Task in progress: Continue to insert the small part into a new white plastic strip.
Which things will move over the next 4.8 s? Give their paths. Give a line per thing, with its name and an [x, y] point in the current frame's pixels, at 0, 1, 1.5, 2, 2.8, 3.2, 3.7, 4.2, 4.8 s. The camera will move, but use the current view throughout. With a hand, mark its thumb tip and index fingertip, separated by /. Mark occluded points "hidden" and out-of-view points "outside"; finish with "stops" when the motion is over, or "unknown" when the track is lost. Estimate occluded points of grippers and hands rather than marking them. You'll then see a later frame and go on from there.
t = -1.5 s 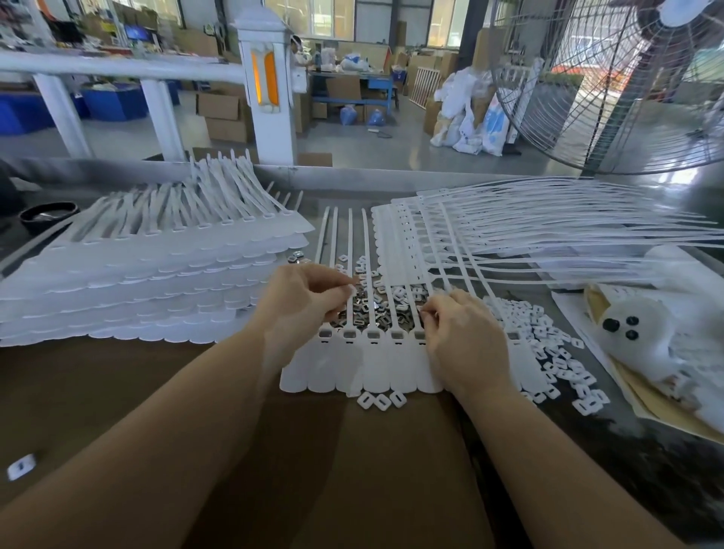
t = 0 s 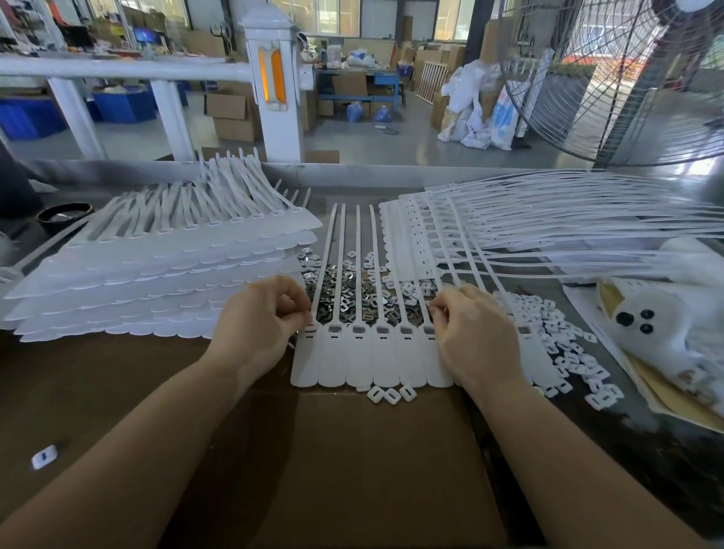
left hand: [309, 315]/[309, 311] [318, 315]/[329, 299] [349, 294]/[367, 294] [412, 294]/[414, 294] [416, 284]/[417, 286] [415, 292]/[412, 290] [404, 277]/[400, 274] [406, 275]/[407, 276] [349, 305]/[352, 304]

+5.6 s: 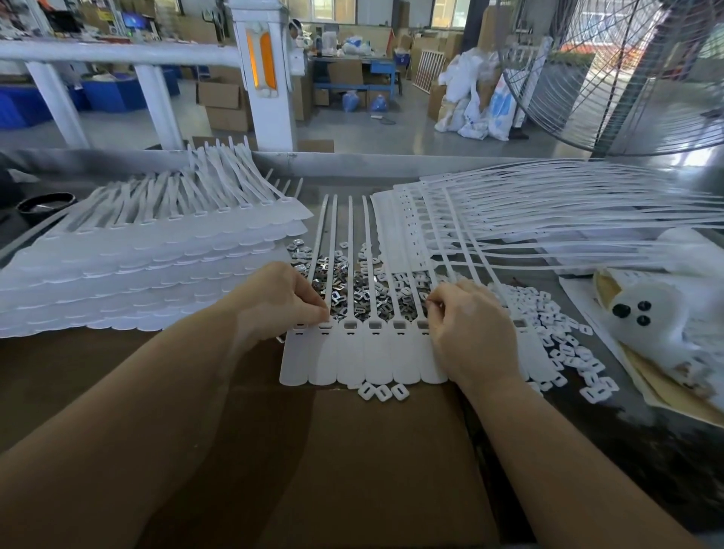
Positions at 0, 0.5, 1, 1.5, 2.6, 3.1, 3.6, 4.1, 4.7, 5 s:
small white plastic insert: [366, 391] [366, 391] [366, 391] [366, 391] [372, 364] [350, 316] [352, 321] [351, 321] hidden hidden
left hand: [330, 310]/[330, 314] [332, 312]/[330, 314] [331, 305]/[327, 316] [332, 314]/[329, 315] [374, 356]/[382, 359] [350, 310]/[356, 307] [357, 311]/[360, 301] [356, 310]/[355, 301] [357, 321]/[363, 302] [356, 321]/[360, 306]

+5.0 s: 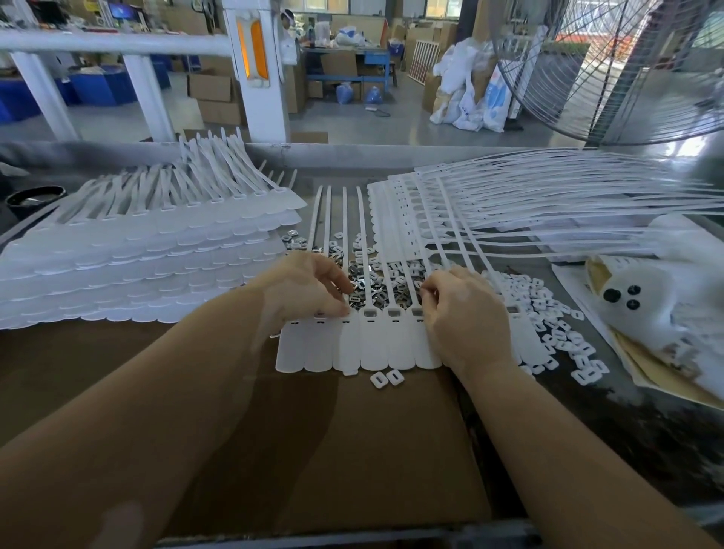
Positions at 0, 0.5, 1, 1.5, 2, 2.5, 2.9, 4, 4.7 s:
small white plastic insert: [379, 379] [379, 379] [384, 380] [367, 302] [374, 314] [374, 313] [373, 312] hidden hidden
left hand: [351, 309]/[355, 294] [358, 309]/[360, 304] [391, 384]/[401, 379] [365, 296]/[375, 293] [376, 299]/[383, 297] [371, 307]/[380, 303] [373, 306]/[380, 300] [381, 307]/[368, 293] [396, 383]/[414, 371]

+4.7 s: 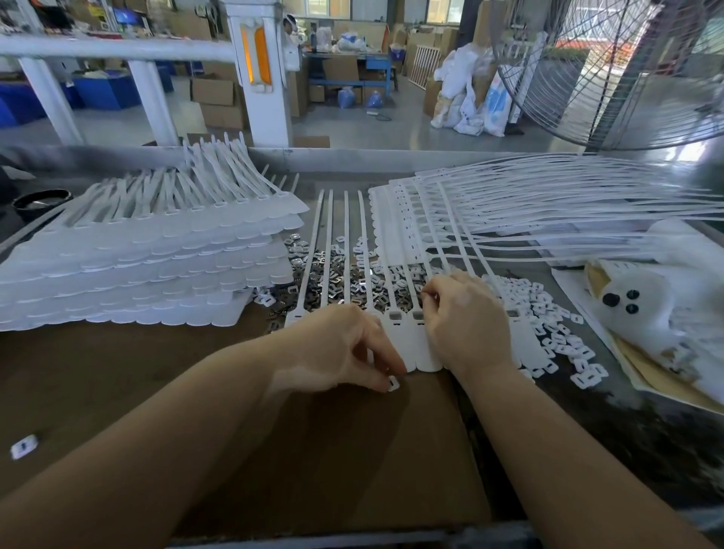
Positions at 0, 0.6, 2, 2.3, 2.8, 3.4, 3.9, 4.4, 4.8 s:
small white plastic insert: [393, 384] [392, 306] [397, 316] hidden hidden hidden hidden hidden hidden
left hand: [397, 386]/[415, 374] [395, 298]/[399, 301] [398, 308]/[389, 302] stops
right hand: [429, 287]/[429, 290] [429, 287]/[429, 292] [430, 276]/[423, 273] [419, 275]/[413, 273] [437, 277]/[428, 270] [419, 304]/[409, 304] [420, 307]/[420, 304] [421, 309]/[425, 301] [412, 315]/[414, 301]

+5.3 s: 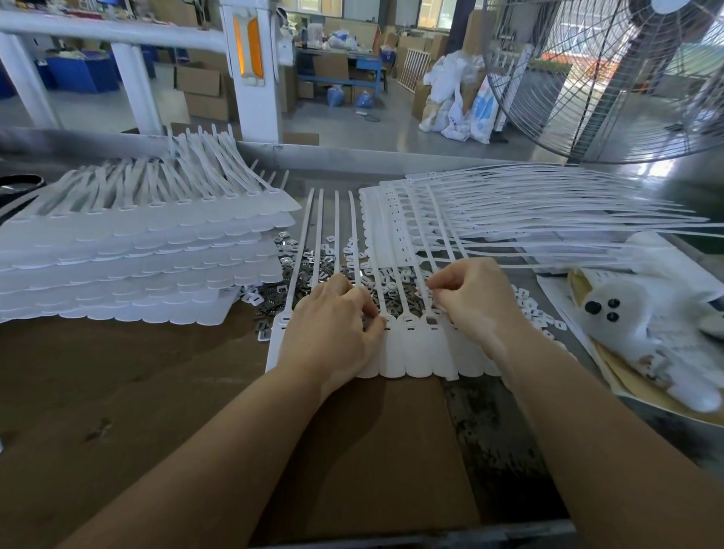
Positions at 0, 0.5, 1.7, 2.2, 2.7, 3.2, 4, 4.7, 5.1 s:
right hand: [442, 286]/[425, 281] [437, 287]/[420, 280] [433, 303]/[420, 303] [430, 312]/[425, 310] [426, 281]/[419, 279] [420, 279]/[407, 273] [455, 294]/[447, 294] [453, 308]/[449, 310] [457, 309]/[455, 303]

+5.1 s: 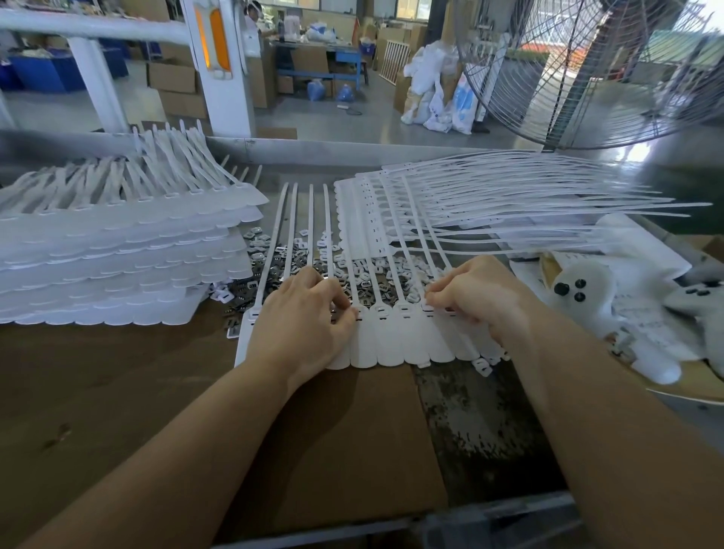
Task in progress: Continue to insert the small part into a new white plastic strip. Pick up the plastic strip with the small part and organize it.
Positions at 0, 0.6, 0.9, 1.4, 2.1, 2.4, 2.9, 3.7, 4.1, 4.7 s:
left hand: [359, 298]/[349, 296] [359, 299]/[349, 296] [359, 300]/[348, 296] [359, 299]/[349, 295] [359, 298]/[348, 295] [358, 299]/[349, 295] [357, 299]/[348, 296] [358, 298]/[348, 296] [357, 298]/[349, 295] [389, 340]/[354, 303]
right hand: [430, 297]/[428, 291] [424, 305]/[426, 301] [424, 304]/[424, 300] [486, 283]/[468, 276] [481, 276]/[467, 277] [480, 269]/[465, 266] [476, 290]/[463, 291] [471, 294]/[462, 295] [463, 302]/[462, 298] [467, 283]/[455, 294]

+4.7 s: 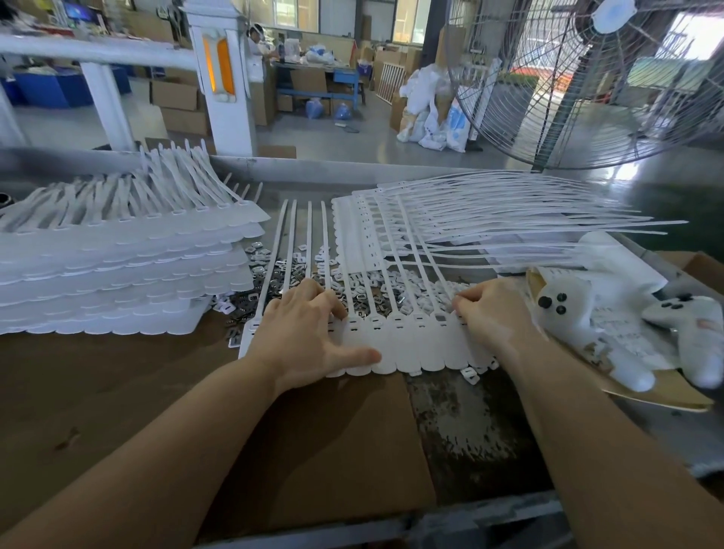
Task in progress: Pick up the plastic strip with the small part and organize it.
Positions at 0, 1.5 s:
white plastic strip of seal tags: [356, 329] [371, 291]
left hand: [382, 350]/[350, 315] [351, 315]/[354, 311]
right hand: [457, 297]/[446, 307] [461, 278]/[461, 266]

